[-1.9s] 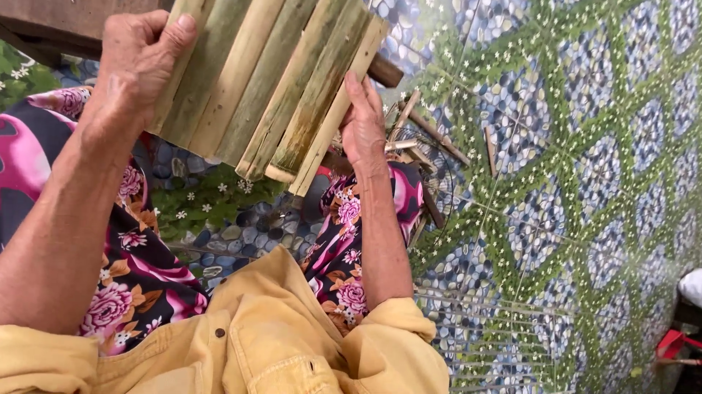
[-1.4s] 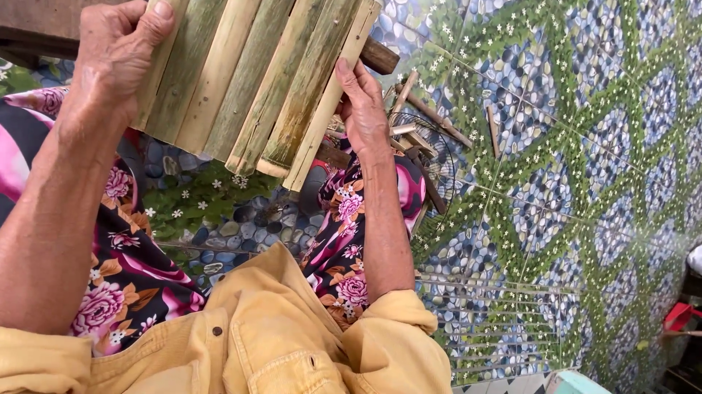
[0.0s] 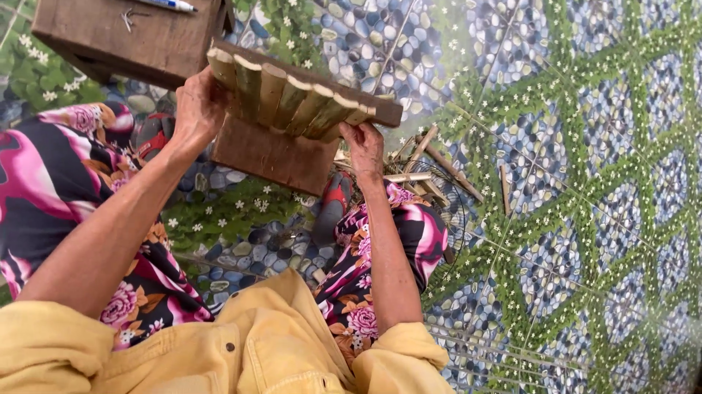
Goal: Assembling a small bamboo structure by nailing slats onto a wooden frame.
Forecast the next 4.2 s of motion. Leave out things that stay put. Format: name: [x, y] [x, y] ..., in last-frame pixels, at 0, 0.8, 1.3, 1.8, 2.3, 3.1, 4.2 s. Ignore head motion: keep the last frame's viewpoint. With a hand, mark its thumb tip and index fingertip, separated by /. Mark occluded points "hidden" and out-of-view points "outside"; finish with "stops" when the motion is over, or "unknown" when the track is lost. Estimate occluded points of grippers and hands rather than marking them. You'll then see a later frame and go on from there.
bamboo slat panel on wooden frame: [291, 98] [287, 99] [285, 101] [284, 105] [283, 102] [291, 105] [284, 134]
left hand: [212, 93]/[226, 91] [219, 93]/[225, 82] [204, 100]/[220, 83] [224, 106]/[223, 95] [223, 108]/[228, 98] [232, 102]/[234, 96] [249, 129]/[246, 110]
right hand: [342, 125]/[347, 136] [341, 128]/[345, 132] [340, 132]/[346, 140] [336, 131]/[342, 138] [337, 129]/[342, 135] [340, 131]/[346, 130] [325, 150]/[341, 136]

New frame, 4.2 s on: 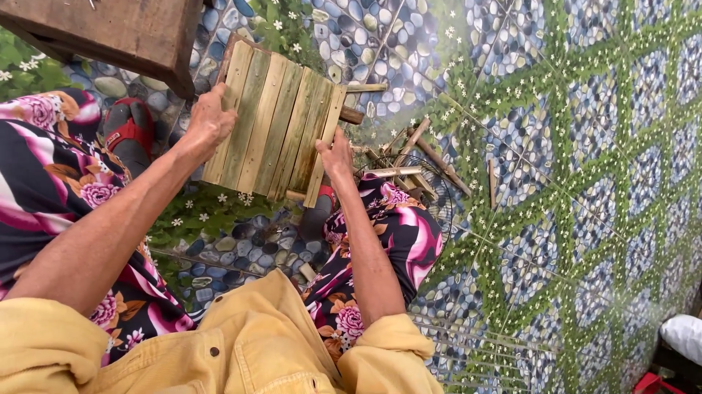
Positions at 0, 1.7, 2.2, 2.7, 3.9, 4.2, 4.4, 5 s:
left hand: [236, 118]/[233, 97] [247, 68]/[231, 76] unknown
right hand: [317, 142]/[334, 127] [290, 170]/[299, 173] [284, 172]/[295, 168] [290, 170]/[300, 172] [291, 176]/[301, 171] stops

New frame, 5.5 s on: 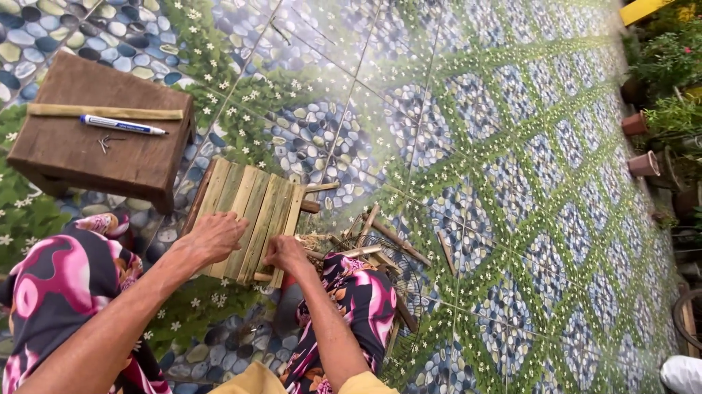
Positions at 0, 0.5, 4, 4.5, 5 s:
left hand: [242, 248]/[239, 230] [242, 249]/[240, 232] [229, 169]/[231, 175] unknown

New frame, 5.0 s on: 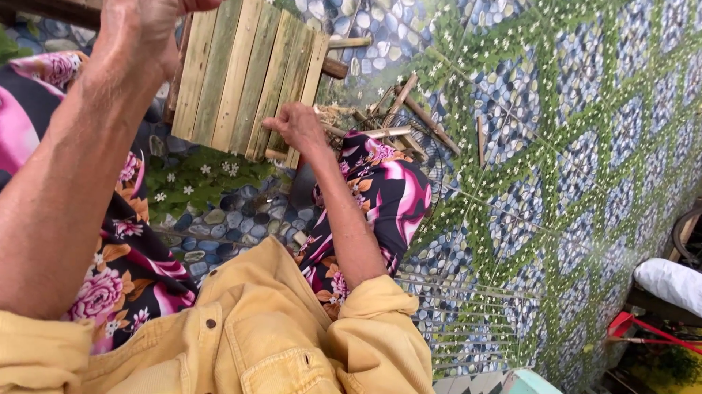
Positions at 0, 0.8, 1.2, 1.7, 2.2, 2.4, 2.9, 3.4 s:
left hand: outside [120, 62]/[133, 63] [108, 107]/[121, 106] [201, 18]/[212, 20] outside outside outside outside
right hand: [265, 124]/[281, 131] [312, 131]/[313, 136] [309, 135]/[309, 137] [308, 137]/[308, 140] [336, 69]/[340, 78] [332, 65]/[333, 71] [331, 69]/[330, 74] [334, 64]/[335, 69]

